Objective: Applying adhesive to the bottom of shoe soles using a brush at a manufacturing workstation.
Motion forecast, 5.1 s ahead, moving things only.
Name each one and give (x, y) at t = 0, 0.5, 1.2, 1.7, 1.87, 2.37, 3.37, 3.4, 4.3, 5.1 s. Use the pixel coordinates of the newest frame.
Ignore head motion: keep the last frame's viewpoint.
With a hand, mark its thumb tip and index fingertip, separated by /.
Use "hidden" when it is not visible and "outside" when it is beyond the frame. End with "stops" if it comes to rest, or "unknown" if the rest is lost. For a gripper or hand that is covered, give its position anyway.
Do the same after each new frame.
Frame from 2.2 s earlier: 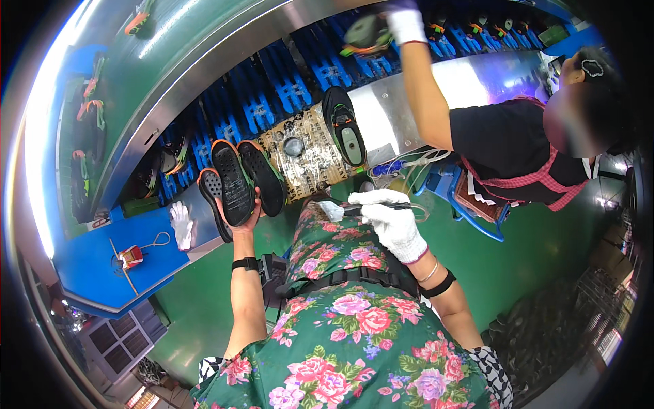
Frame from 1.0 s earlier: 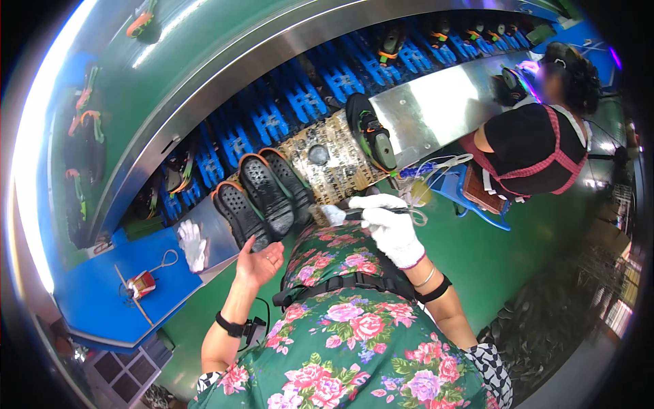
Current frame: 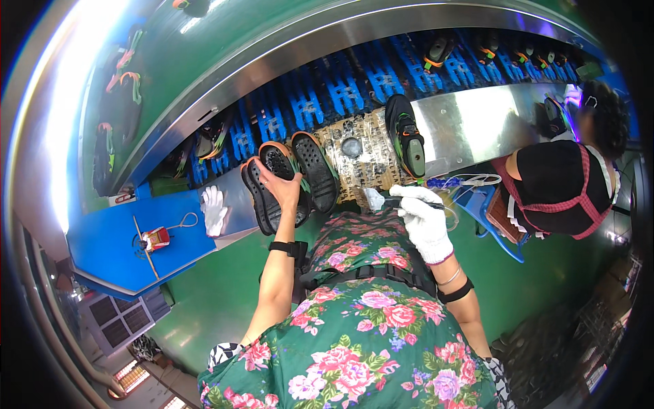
glue brush with feed tube: (388, 201) (380, 206) (379, 193) (382, 183) (392, 181) (388, 197) (318, 156) (317, 152) (320, 155) (308, 182)
black shoe sole with orange heel rim: hidden hidden outside outside outside (291, 36) (317, 167) (316, 167) (317, 167) (317, 158)
left hand: (297, 174)/(252, 157) (305, 172)/(264, 157) (327, 57)/(318, 30) outside outside (284, 87)/(241, 55) (271, 158)/(317, 136) (271, 159)/(316, 136) (289, 179)/(333, 170) (274, 165)/(353, 167)
right hand: (408, 204)/(402, 192) (397, 208)/(394, 196) (397, 195)/(390, 184) (394, 187)/(391, 174) (404, 184)/(401, 171) (409, 197)/(401, 183) (343, 204)/(335, 191) (342, 204)/(333, 191) (322, 203)/(312, 177) (323, 225)/(307, 209)

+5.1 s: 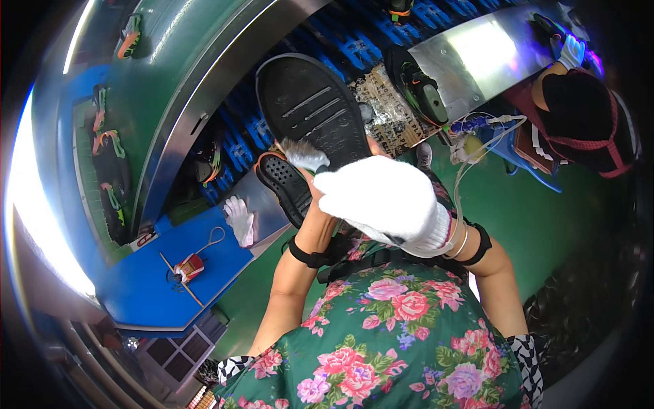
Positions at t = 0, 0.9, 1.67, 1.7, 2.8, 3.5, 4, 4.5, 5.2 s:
glue brush with feed tube: (321, 168) (335, 182) (344, 197) (346, 198) (358, 189) (358, 189) (365, 189) (383, 182) (387, 182)
black shoe sole with orange heel rim: (323, 138) (291, 133) (283, 133) (283, 133) (279, 113) (294, 94) (314, 87) (306, 90) (326, 99)
left hand: (281, 159)/(367, 135) (258, 152)/(336, 132) (231, 160)/(317, 125) (231, 160)/(318, 125) (245, 130)/(317, 115) (224, 133)/(333, 96) (235, 123)/(349, 94) (248, 117)/(339, 96) (269, 117)/(348, 107)
right hand: (351, 211)/(328, 199) (363, 222)/(340, 213) (371, 220)/(360, 210) (373, 218)/(362, 206) (382, 215)/(372, 203) (383, 224)/(372, 215) (391, 224)/(380, 213) (404, 217)/(395, 204) (404, 211)/(400, 201)

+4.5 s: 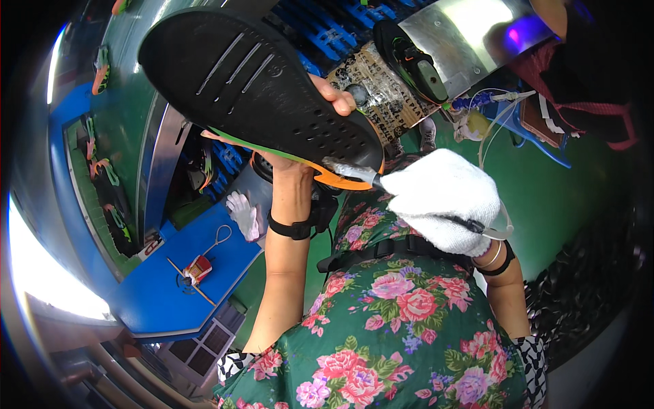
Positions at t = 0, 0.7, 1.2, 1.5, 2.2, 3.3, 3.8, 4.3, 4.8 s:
glue brush with feed tube: (375, 180) (380, 179) (366, 212) (364, 207) (360, 204) (380, 144) (348, 112) (346, 106) (332, 153)
black shoe sole with orange heel rim: (266, 98) (275, 103) (332, 96) (350, 104) (374, 118) (344, 124) (344, 123) (349, 108) (313, 90)
left hand: (220, 129)/(315, 90) (240, 127)/(327, 102) (229, 97)/(360, 60) (258, 86)/(381, 83) (337, 75)/(389, 104) (285, 158)/(345, 102) (299, 133)/(364, 105) (309, 125)/(378, 106) (272, 115)/(350, 63)
right hand: (401, 215)/(389, 205) (401, 208)/(395, 200) (393, 234)/(381, 225) (395, 227)/(381, 224) (398, 229)/(384, 231) (409, 188)/(398, 170) (391, 183)/(359, 163) (385, 182)/(364, 153) (375, 194)/(353, 164)

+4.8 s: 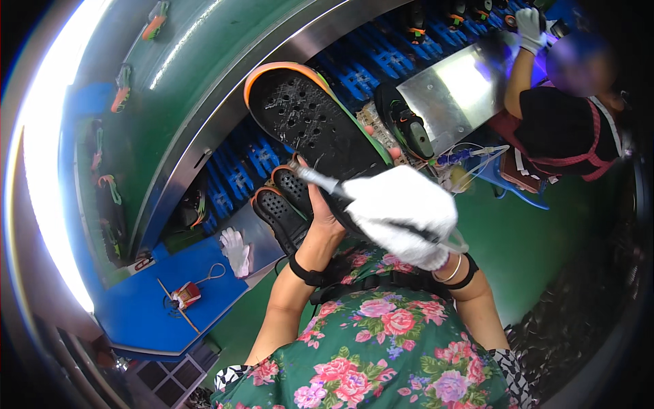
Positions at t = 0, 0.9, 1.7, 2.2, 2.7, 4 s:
glue brush with feed tube: (338, 191) (348, 220) (356, 213) (351, 227) (354, 250) (348, 222)
black shoe sole with orange heel rim: (325, 141) (302, 144) (314, 133) (355, 135) (380, 158) (328, 138)
left hand: (290, 157)/(356, 122) (273, 153)/(342, 114) (259, 156)/(357, 121) (291, 136)/(358, 128) (327, 149)/(360, 155) (284, 142)/(346, 134)
right hand: (369, 226)/(354, 200) (370, 249)/(359, 243) (377, 242)/(369, 235) (378, 256)/(355, 255) (382, 270)/(368, 265) (369, 229)/(367, 223)

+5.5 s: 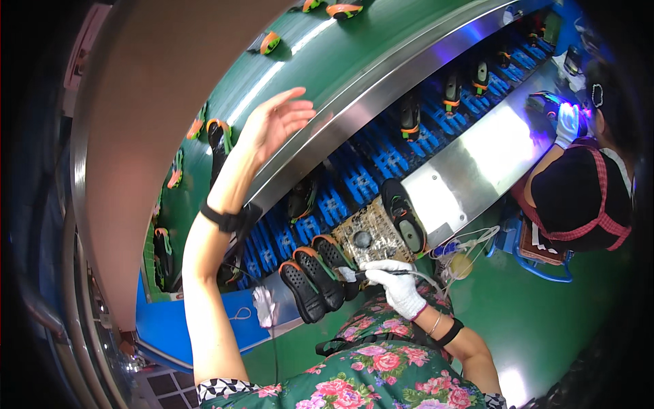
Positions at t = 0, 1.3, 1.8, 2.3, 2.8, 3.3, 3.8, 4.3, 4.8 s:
glue brush with feed tube: (360, 275) (349, 290) (324, 291) (313, 277) (294, 271) (299, 266) (295, 282) (310, 282) (304, 300)
black shoe sole with orange heel rim: (344, 10) (268, 213) (330, 267) (315, 275) (313, 271) (312, 267) (307, 265) (288, 274) (279, 266)
left hand: (288, 92)/(303, 92) (276, 241)/(255, 215) (328, 279)/(336, 253) (294, 256)/(327, 238) (296, 271)/(344, 258) (296, 265)/(335, 249) (290, 265)/(332, 252) (289, 265)/(332, 263) (265, 262)/(318, 256)
right hand: (370, 274)/(366, 265) (363, 289)/(358, 282) (341, 300)/(336, 289) (327, 294)/(321, 288) (315, 308)/(301, 286) (312, 294)/(302, 280) (308, 307)/(293, 300) (322, 310)/(309, 301) (317, 319)/(308, 312)

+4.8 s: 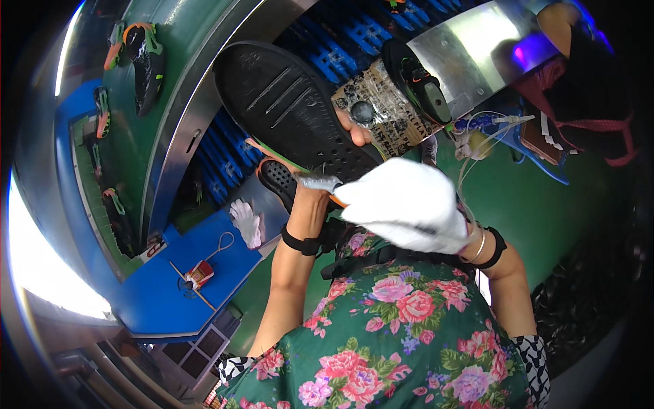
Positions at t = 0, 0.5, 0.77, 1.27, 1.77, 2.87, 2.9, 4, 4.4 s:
glue brush with feed tube: (335, 187) (347, 186) (354, 184) (359, 184) (365, 182) (348, 199) (346, 199) (372, 209) (384, 200)
black shoe sole with orange heel rim: (296, 121) (282, 126) (277, 124) (270, 124) (266, 115) (278, 105) (279, 105) (270, 116) (270, 115)
left hand: (247, 152)/(336, 117) (253, 147)/(322, 119) (260, 145)/(317, 118) (258, 143)/(310, 111) (238, 134)/(306, 103) (217, 153)/(316, 90) (217, 151)/(318, 90) (283, 131)/(330, 111) (285, 130)/(330, 111)
right hand: (362, 216)/(351, 205) (370, 222)/(358, 213) (379, 216)/(369, 209) (385, 208)/(375, 197) (389, 209)/(379, 198) (383, 231)/(366, 225) (381, 233)/(363, 227) (392, 253)/(375, 243) (409, 237)/(394, 238)

